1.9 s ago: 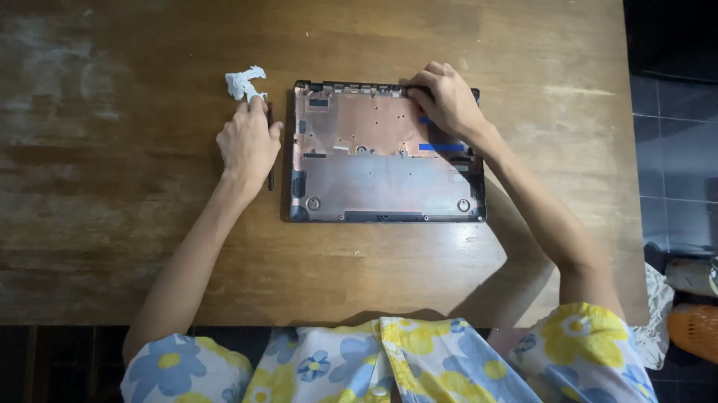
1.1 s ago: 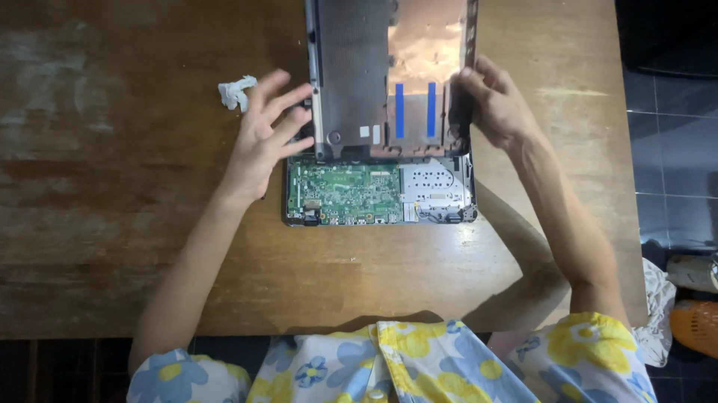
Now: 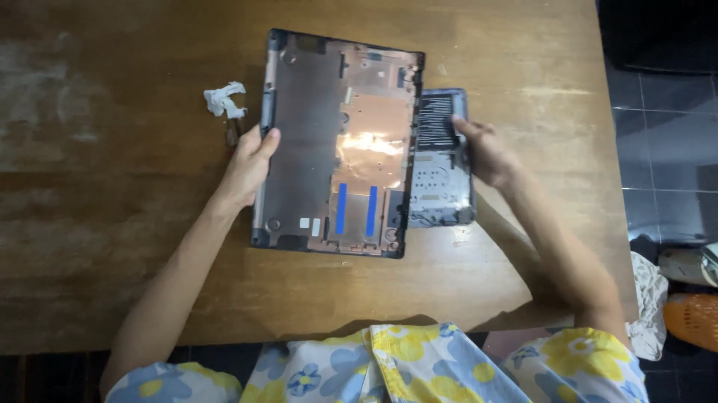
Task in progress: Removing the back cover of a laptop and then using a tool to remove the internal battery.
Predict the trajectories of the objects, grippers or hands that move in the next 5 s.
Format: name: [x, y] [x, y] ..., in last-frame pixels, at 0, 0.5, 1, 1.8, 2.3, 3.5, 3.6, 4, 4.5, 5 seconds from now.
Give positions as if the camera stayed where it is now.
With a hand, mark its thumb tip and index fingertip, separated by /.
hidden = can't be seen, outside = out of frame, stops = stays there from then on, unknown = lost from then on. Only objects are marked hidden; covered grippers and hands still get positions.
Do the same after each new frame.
laptop back cover with copper lining: [339, 146] [279, 108] [300, 78] [285, 152] hidden hidden hidden hidden hidden hidden
laptop with exposed battery and motherboard: [435, 159] [414, 154] [455, 176] [399, 148] [375, 143] [369, 142] stops
left hand: [273, 130]/[282, 131] [201, 67]/[195, 75] [293, 31]/[295, 12] [357, 66]/[371, 77] [358, 84]/[366, 81] [351, 82]/[364, 76] [352, 81]/[365, 76] [349, 68]/[358, 59] [281, 115]/[261, 80] [279, 115]/[249, 74]
right hand: [450, 111]/[446, 121] [512, 104]/[508, 129] [568, 80]/[555, 121] [486, 92]/[475, 126] [455, 95]/[442, 122] [455, 90]/[460, 117] [455, 90]/[459, 118] [455, 91]/[458, 111] [455, 97]/[454, 107] [459, 96]/[455, 108]

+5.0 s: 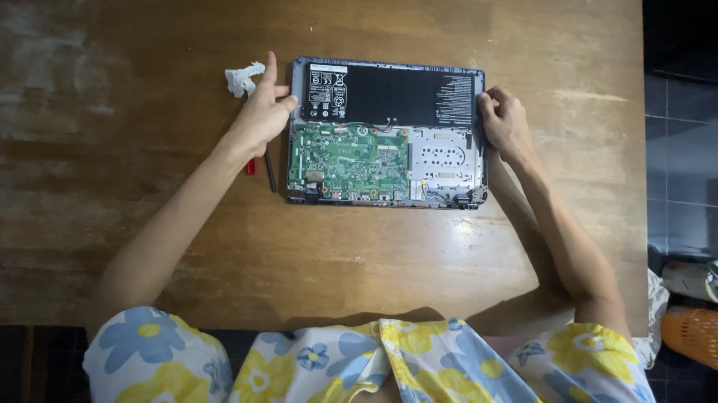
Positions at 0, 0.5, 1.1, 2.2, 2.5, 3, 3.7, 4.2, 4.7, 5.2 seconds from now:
crumpled white tissue: [242, 78] [242, 78] [340, 71] [318, 89] [310, 109] [324, 86] [322, 109] [383, 86] [409, 83] [419, 112]
left hand: [295, 100]/[266, 55] [245, 89]/[257, 44] [336, 85]/[336, 64] [290, 61]/[306, 40] [292, 62]/[303, 35] [289, 62]/[301, 39] [290, 61]/[300, 39] [289, 60]/[300, 40] [290, 60]/[301, 38] [289, 59]/[304, 46]
right hand: [483, 93]/[478, 105] [482, 95]/[481, 105] [463, 78]/[457, 75] [313, 98]/[320, 96] [312, 107]/[309, 106] [324, 88]/[324, 91] [326, 111]/[323, 109] [380, 97]/[380, 91] [402, 94]/[402, 90] [419, 117]/[420, 111]

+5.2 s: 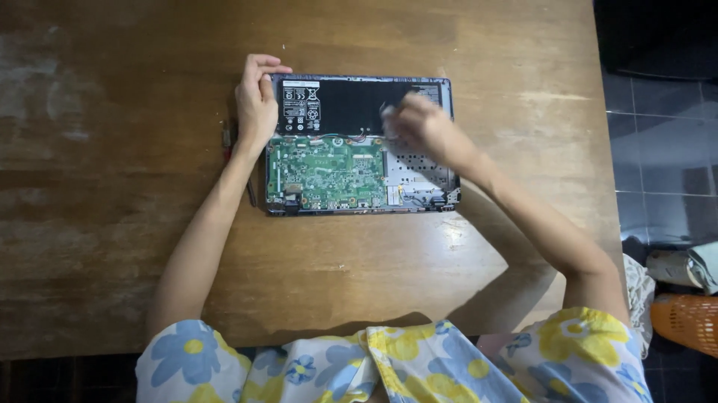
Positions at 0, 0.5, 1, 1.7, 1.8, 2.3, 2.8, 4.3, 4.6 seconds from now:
crumpled white tissue: [388, 121] [400, 119] [440, 96] [368, 114] [376, 82] [313, 96] [284, 120] [287, 101] [303, 85]
right hand: [392, 126]/[392, 120] [405, 118]/[404, 118] [435, 98]/[435, 100] [370, 111]/[373, 114] [370, 87]/[376, 89] [309, 101]/[314, 104] [286, 118]/[281, 120] [285, 99]/[294, 107] [297, 91]/[302, 86]

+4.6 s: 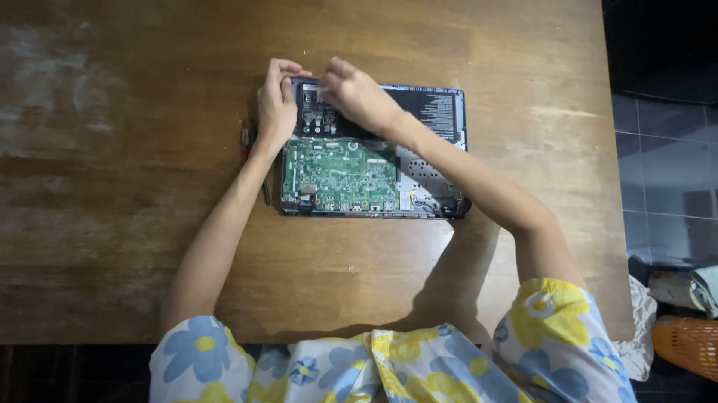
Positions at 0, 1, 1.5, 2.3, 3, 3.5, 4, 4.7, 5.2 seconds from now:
crumpled white tissue: [323, 88] [324, 126] [408, 132] [430, 129] [368, 119] [312, 125] [274, 82] [232, 109] [234, 113]
thin black stick tool: [266, 193] [266, 193] [266, 193] [266, 193] [266, 193] [266, 193] [266, 193] [259, 189] [243, 185]
left hand: [284, 81]/[297, 70] [285, 81]/[303, 76] [284, 79]/[304, 75] [284, 81]/[304, 75] [283, 81]/[303, 74] [283, 82]/[298, 70] [288, 79]/[293, 61] [246, 108]/[250, 104] [246, 115]/[251, 107]
right hand: [317, 93]/[322, 89] [321, 129]/[325, 129] [410, 139]/[405, 134] [431, 123]/[428, 127] [370, 121]/[368, 121] [308, 126]/[305, 123] [281, 77]/[274, 77] [264, 163]/[264, 167] [245, 155]/[245, 157]

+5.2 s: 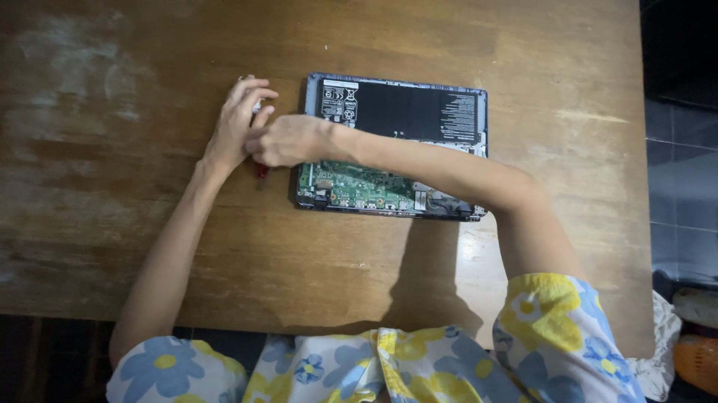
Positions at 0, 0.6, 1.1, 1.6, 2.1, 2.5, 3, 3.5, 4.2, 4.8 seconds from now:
crumpled white tissue: [257, 105] [242, 95] stops
thin black stick tool: [264, 176] [340, 49] [330, 73] [339, 67] [355, 59] [347, 69] [348, 66] [353, 73] [361, 77] [374, 65]
left hand: [269, 108]/[274, 100] [291, 109]/[305, 88] [297, 120]/[303, 90] [304, 119]/[303, 89] [299, 123]/[304, 88] [298, 123]/[302, 88] [299, 123]/[303, 89] [299, 85]/[302, 59] [313, 79]/[311, 57] [306, 105]/[309, 96]
right hand: [266, 148]/[266, 150] [327, 65]/[328, 71] [322, 80]/[319, 89] [324, 81]/[322, 88] [326, 80]/[324, 89] [320, 88]/[319, 97] [314, 92]/[316, 99] [317, 93]/[317, 96] [317, 94]/[319, 97] [324, 83]/[322, 89]

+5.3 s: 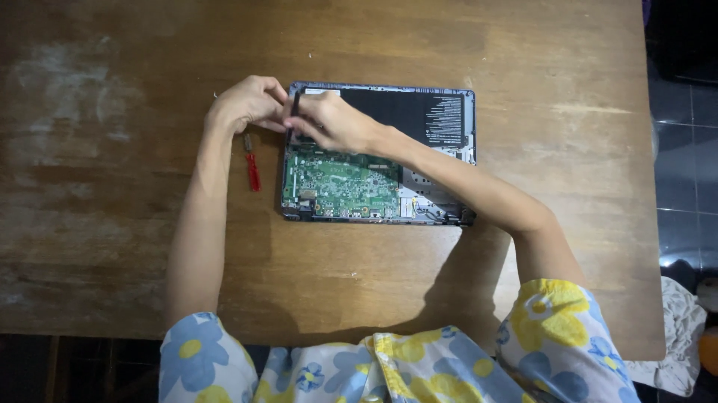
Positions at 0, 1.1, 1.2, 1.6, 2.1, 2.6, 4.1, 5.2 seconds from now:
thin black stick tool: [293, 116] [310, 82] [310, 85] [312, 84] [316, 78] [308, 74] [301, 77] [298, 73]
left hand: [289, 117]/[291, 105] [286, 117]/[292, 106] [285, 117]/[292, 105] [285, 117]/[293, 104] [291, 115]/[290, 104] [284, 117]/[292, 105] [292, 107]/[294, 102] [292, 100]/[292, 101]
right hand: [287, 124]/[287, 124] [305, 82]/[307, 91] [305, 83]/[307, 91] [308, 84]/[306, 90] [308, 79]/[311, 91] [304, 74]/[306, 81] [295, 68]/[302, 75] [288, 73]/[299, 84]

